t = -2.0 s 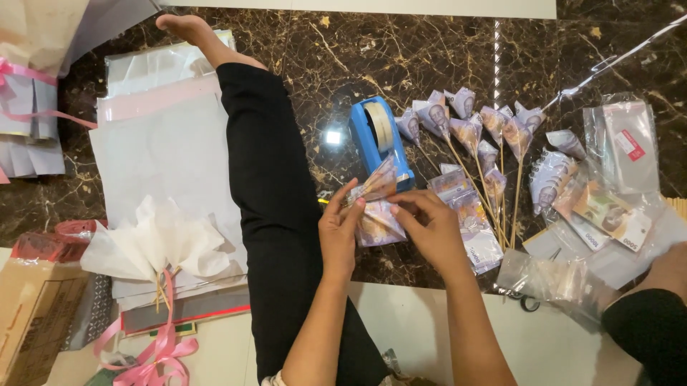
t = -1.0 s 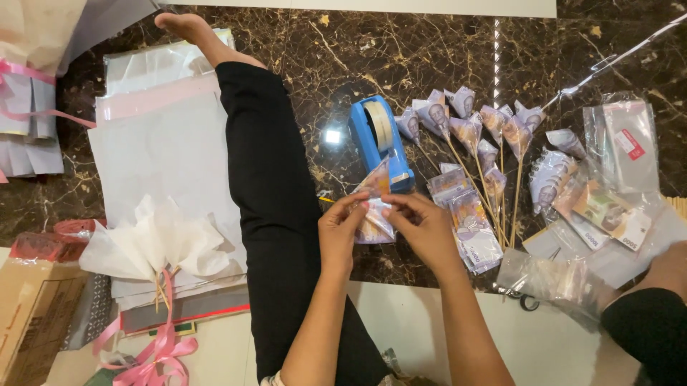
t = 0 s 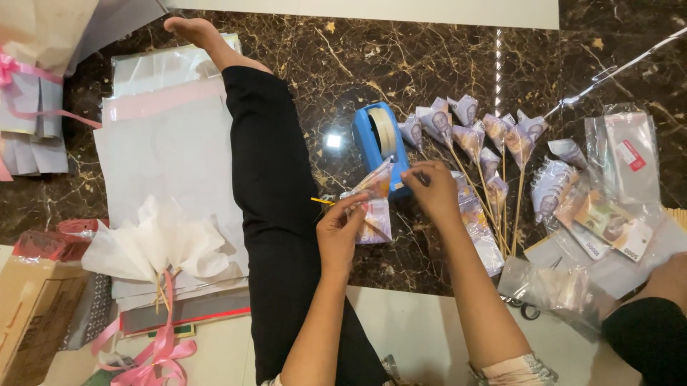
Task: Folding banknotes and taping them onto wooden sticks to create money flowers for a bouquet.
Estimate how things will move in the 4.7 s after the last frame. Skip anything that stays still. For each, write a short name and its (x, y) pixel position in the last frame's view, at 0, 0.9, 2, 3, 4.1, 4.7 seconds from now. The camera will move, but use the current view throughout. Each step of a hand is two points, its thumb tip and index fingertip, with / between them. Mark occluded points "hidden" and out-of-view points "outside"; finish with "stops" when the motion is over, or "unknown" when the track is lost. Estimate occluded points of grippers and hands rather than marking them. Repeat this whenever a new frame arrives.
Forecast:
pleated purple banknote fan with gold twist tie: (372, 200) (372, 198) (378, 187) (380, 188) (385, 186) (390, 199)
right hand: (403, 175)/(407, 175) (405, 193)/(411, 191) (379, 205)/(379, 199) (380, 204)/(395, 180) (379, 203)/(396, 201) (401, 194)/(413, 196)

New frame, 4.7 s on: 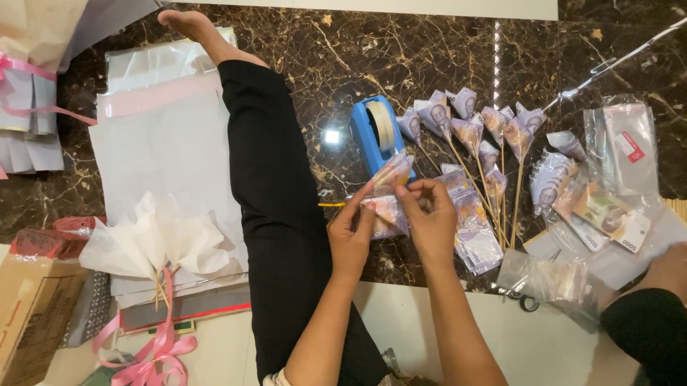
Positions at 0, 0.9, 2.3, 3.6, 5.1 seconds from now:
pleated purple banknote fan with gold twist tie: (389, 193) (390, 204) (379, 207) (365, 182) (380, 188)
left hand: (371, 209)/(370, 189) (371, 201)/(371, 187) (357, 195)/(365, 188) (346, 195)/(341, 184) (360, 200)/(359, 183)
right hand: (400, 188)/(412, 189) (408, 202)/(401, 198) (392, 235)/(397, 216) (363, 234)/(360, 222) (393, 209)/(380, 202)

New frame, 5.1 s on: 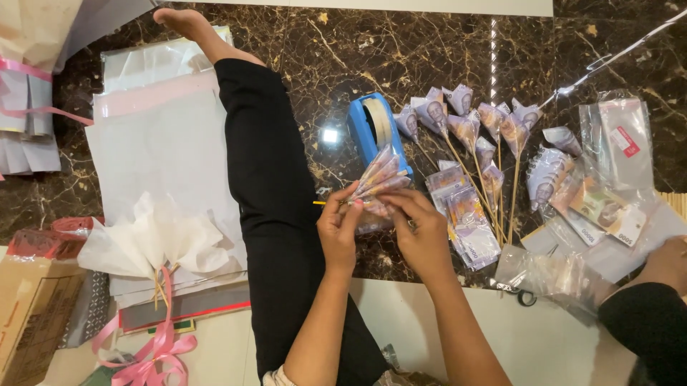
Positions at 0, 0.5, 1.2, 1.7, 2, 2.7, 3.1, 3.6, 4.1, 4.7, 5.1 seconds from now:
pleated purple banknote fan with gold twist tie: (379, 188) (382, 190) (380, 198) (383, 197) (383, 199) (392, 199) (393, 204) (390, 200) (369, 188) stops
left hand: (359, 200)/(358, 182) (359, 206)/(360, 186) (355, 204)/(362, 186) (361, 204)/(367, 186) (356, 202)/(350, 175) (380, 208)/(370, 198) (389, 217)/(386, 198) (385, 211)/(379, 192) (363, 198)/(355, 179) stops
right hand: (392, 209)/(379, 201) (394, 210)/(390, 204) (407, 212)/(396, 209) (391, 211)/(393, 198) (388, 212)/(391, 197) (399, 210)/(402, 194) (398, 216)/(402, 197) (394, 213)/(397, 193) (415, 178)/(419, 168) (400, 170)/(405, 168) (408, 174)/(412, 176)

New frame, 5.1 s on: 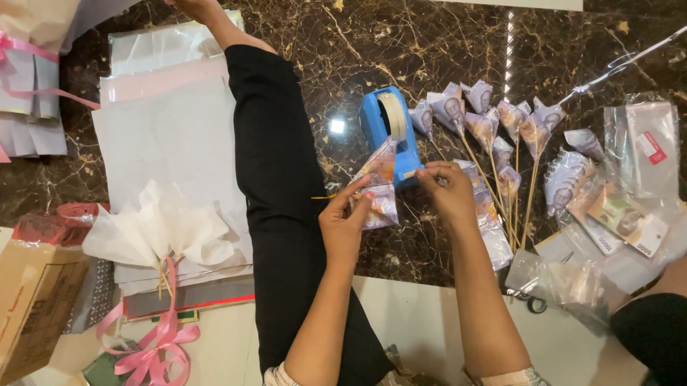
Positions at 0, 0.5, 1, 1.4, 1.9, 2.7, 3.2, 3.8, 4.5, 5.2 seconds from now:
pleated purple banknote fan with gold twist tie: (378, 184) (380, 185) (380, 185) (380, 186) (388, 186) (399, 183) (400, 181) (400, 180) (401, 189) (414, 193)
left hand: (372, 199)/(366, 180) (371, 200)/(365, 183) (373, 199)/(368, 181) (372, 201)/(368, 184) (380, 203)/(377, 187) (393, 208)/(391, 190) (393, 206)/(391, 187) (393, 208)/(388, 186) (394, 212)/(387, 183) (402, 217)/(395, 183)
right hand: (417, 174)/(421, 176) (416, 183)/(417, 183) (414, 188)/(418, 184) (421, 188)/(421, 187) (423, 196)/(419, 191) (398, 199)/(396, 194) (395, 199)/(396, 192) (391, 203)/(394, 192) (391, 201)/(421, 154) (400, 210)/(430, 156)

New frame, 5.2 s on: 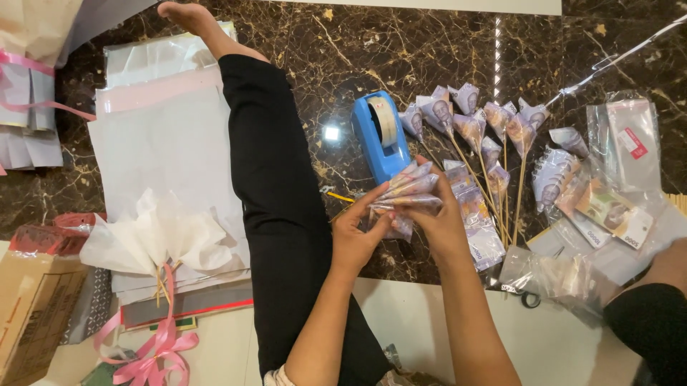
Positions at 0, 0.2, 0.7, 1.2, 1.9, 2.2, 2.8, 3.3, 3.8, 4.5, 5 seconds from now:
pleated purple banknote fan with gold twist tie: (406, 194) (409, 196) (393, 196) (389, 203) (384, 206) (383, 196) (407, 203) (435, 181) (428, 210) (417, 209) (417, 205)
left hand: (395, 218)/(387, 185) (398, 220)/(391, 189) (388, 208)/(373, 173) (380, 204)/(372, 180) (367, 198)/(372, 186) (360, 194)/(369, 183) (371, 198)/(405, 209) (353, 197)/(357, 186) (405, 229)/(402, 193) (387, 213)/(393, 193) (392, 218)/(392, 189)
right hand: (393, 211)/(421, 157) (408, 209)/(424, 158) (421, 198)/(426, 195) (418, 224)/(401, 207) (410, 214)/(396, 203) (417, 205)/(410, 195) (406, 204)/(412, 193) (455, 191)/(459, 190) (437, 198)/(438, 199) (423, 210)/(434, 178) (431, 201)/(437, 175)

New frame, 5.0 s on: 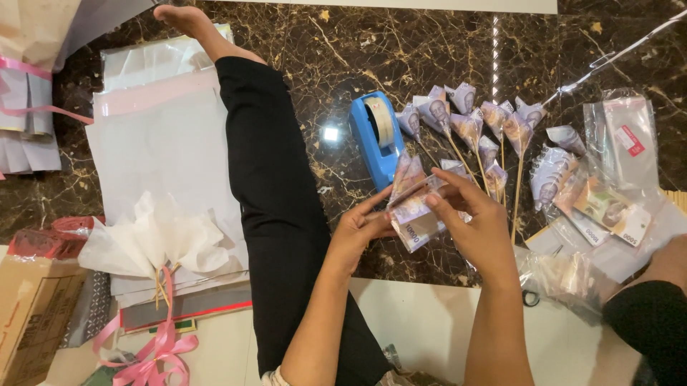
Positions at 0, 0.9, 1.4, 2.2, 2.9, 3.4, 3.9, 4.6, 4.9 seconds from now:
pleated purple banknote fan with gold twist tie: (415, 204) (387, 180) (387, 177) (394, 183) (403, 182) (407, 180) (420, 174) (384, 174) (385, 177)
left hand: (391, 217)/(391, 188) (360, 204)/(355, 180) (370, 208)/(362, 181) (373, 201)/(371, 184) (381, 205)/(376, 184) (381, 207)/(377, 184) (385, 213)/(386, 215) (379, 214)/(346, 175) (377, 211)/(358, 178)
right hand: (430, 200)/(436, 173) (417, 208)/(398, 197) (393, 215)/(385, 203) (405, 200)/(405, 195) (406, 210)/(416, 201) (399, 209)/(397, 202) (412, 192)/(411, 186) (380, 217)/(372, 208) (387, 212)/(379, 204)

